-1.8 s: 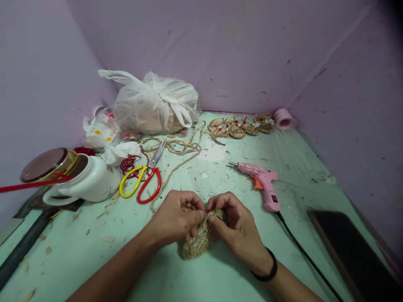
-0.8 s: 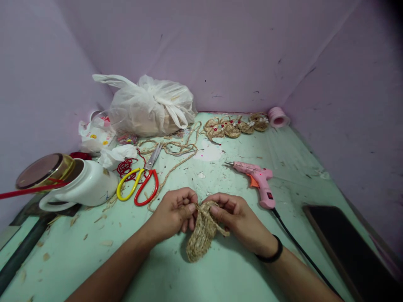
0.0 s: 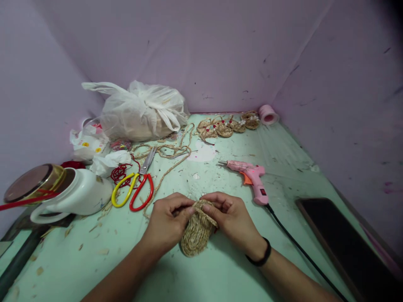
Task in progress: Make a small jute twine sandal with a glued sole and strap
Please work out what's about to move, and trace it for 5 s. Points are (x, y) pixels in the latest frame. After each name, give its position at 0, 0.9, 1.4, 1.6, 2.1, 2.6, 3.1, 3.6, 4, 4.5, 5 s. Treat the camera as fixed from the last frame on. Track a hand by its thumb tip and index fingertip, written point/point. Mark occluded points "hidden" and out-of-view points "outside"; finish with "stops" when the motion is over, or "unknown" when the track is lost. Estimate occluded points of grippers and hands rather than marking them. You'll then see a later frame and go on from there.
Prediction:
small jute twine sandal: (198, 230) (194, 211) (195, 211) (195, 212) (196, 213) (196, 214) (198, 218) (204, 231) (200, 224) (202, 237) (198, 239)
left hand: (196, 207)/(200, 208) (190, 201)/(185, 195) (189, 202)/(186, 196) (190, 203)/(188, 198) (188, 200)/(190, 199) (185, 201)/(190, 199) (185, 212)/(187, 208) (194, 208)/(202, 209) (184, 201)/(187, 203) (195, 216)/(198, 219) (205, 220)/(204, 211)
right hand: (199, 205)/(200, 203) (211, 203)/(208, 195) (216, 199)/(207, 200) (217, 199)/(208, 201) (207, 200)/(203, 200) (207, 199)/(204, 199) (201, 205)/(199, 196) (200, 213)/(196, 202) (199, 212)/(201, 205) (206, 217)/(207, 219) (205, 222)/(205, 222)

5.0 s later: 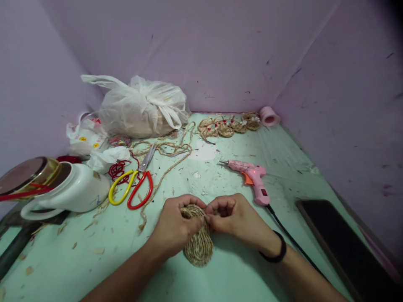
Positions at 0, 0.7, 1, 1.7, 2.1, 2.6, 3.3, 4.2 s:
left hand: (206, 219)/(205, 210) (199, 225)/(206, 218) (200, 226)/(207, 219) (198, 223)/(198, 208) (201, 221)/(198, 207) (190, 214)/(202, 206) (195, 216)/(201, 218) (198, 223)/(201, 217)
right hand: (206, 221)/(206, 221) (210, 224)/(209, 224) (211, 226)/(212, 226) (208, 225)/(207, 220) (207, 224)/(205, 217) (210, 217)/(208, 211) (205, 223)/(203, 219) (206, 227)/(205, 222)

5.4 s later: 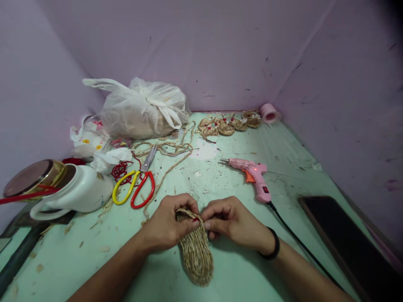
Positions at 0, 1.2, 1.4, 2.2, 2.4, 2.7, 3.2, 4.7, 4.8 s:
small jute twine sandal: (196, 247) (197, 218) (198, 216) (191, 223) (191, 222) (192, 220) (199, 211) stops
left hand: (199, 222)/(196, 218) (197, 211)/(197, 189) (193, 204)/(192, 189) (193, 209)/(187, 207) (192, 207)/(186, 205) (192, 204)/(186, 202) (189, 197)/(193, 190) (184, 204)/(197, 197) (184, 205)/(196, 196)
right hand: (202, 226)/(201, 227) (205, 204)/(206, 201) (207, 203)/(205, 191) (202, 217)/(198, 203) (202, 214)/(199, 204) (203, 210)/(199, 203) (207, 198)/(210, 188) (232, 213)/(231, 206) unknown

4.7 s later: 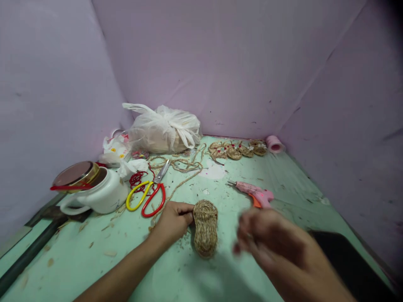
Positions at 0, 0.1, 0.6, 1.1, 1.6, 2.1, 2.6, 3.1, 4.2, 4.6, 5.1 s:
left hand: (193, 219)/(206, 214) (193, 219)/(205, 213) (189, 221)/(203, 214) (190, 221)/(203, 215) (197, 211)/(200, 203) (202, 219)/(202, 212) (204, 216)/(203, 216) (203, 217)/(202, 217) (201, 215)/(203, 215) (200, 216)/(203, 216) (204, 215)/(205, 215)

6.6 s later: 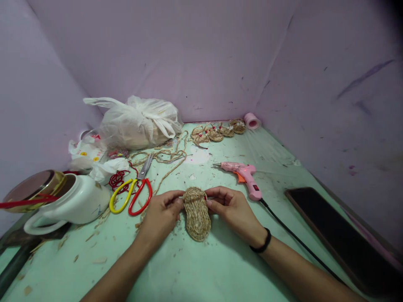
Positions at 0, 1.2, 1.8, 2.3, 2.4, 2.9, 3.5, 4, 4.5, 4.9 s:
small jute twine sandal: (196, 214) (196, 218) (195, 217) (196, 223) (196, 222) (196, 220) (188, 205) (201, 198) (196, 231) (195, 219)
left hand: (185, 201)/(187, 195) (189, 204)/(191, 202) (189, 206)/(191, 203) (186, 210)/(187, 215) (186, 210)/(187, 215) (187, 213)/(187, 204) (183, 200)/(179, 198) (175, 187)/(178, 196) (196, 211)/(192, 217) (188, 202)/(183, 206)
right hand: (203, 203)/(203, 196) (201, 204)/(201, 198) (201, 206)/(202, 200) (200, 207)/(202, 198) (201, 208)/(202, 198) (203, 208)/(202, 193) (211, 191)/(204, 184) (213, 189)/(210, 189) (198, 211)/(196, 210) (203, 198)/(199, 199)

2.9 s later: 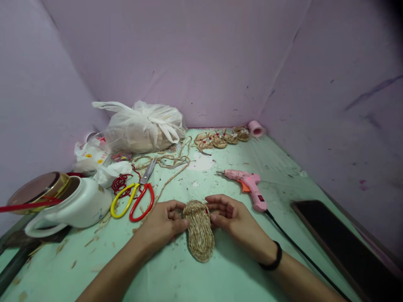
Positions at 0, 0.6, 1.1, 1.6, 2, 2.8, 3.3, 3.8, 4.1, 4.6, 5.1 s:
small jute twine sandal: (199, 230) (192, 214) (206, 206) (199, 242) (198, 229) (195, 214) (193, 215) (195, 220) (194, 220) (195, 222) (197, 223)
left hand: (190, 222)/(189, 212) (187, 208)/(182, 206) (179, 194)/(181, 203) (199, 221)/(195, 226) (191, 210)/(186, 214) (194, 209)/(187, 223) (196, 217)/(192, 216) (202, 223)/(196, 222) (200, 220)/(192, 225) (201, 221)/(194, 225) (201, 221)/(201, 223)
right hand: (207, 217)/(206, 202) (216, 201)/(208, 193) (218, 199)/(215, 198) (202, 220)/(199, 220) (208, 207)/(203, 208) (212, 203)/(212, 194) (209, 210)/(210, 198) (207, 210)/(209, 208) (207, 211)/(209, 209) (209, 211)/(210, 206) (213, 211)/(212, 206)

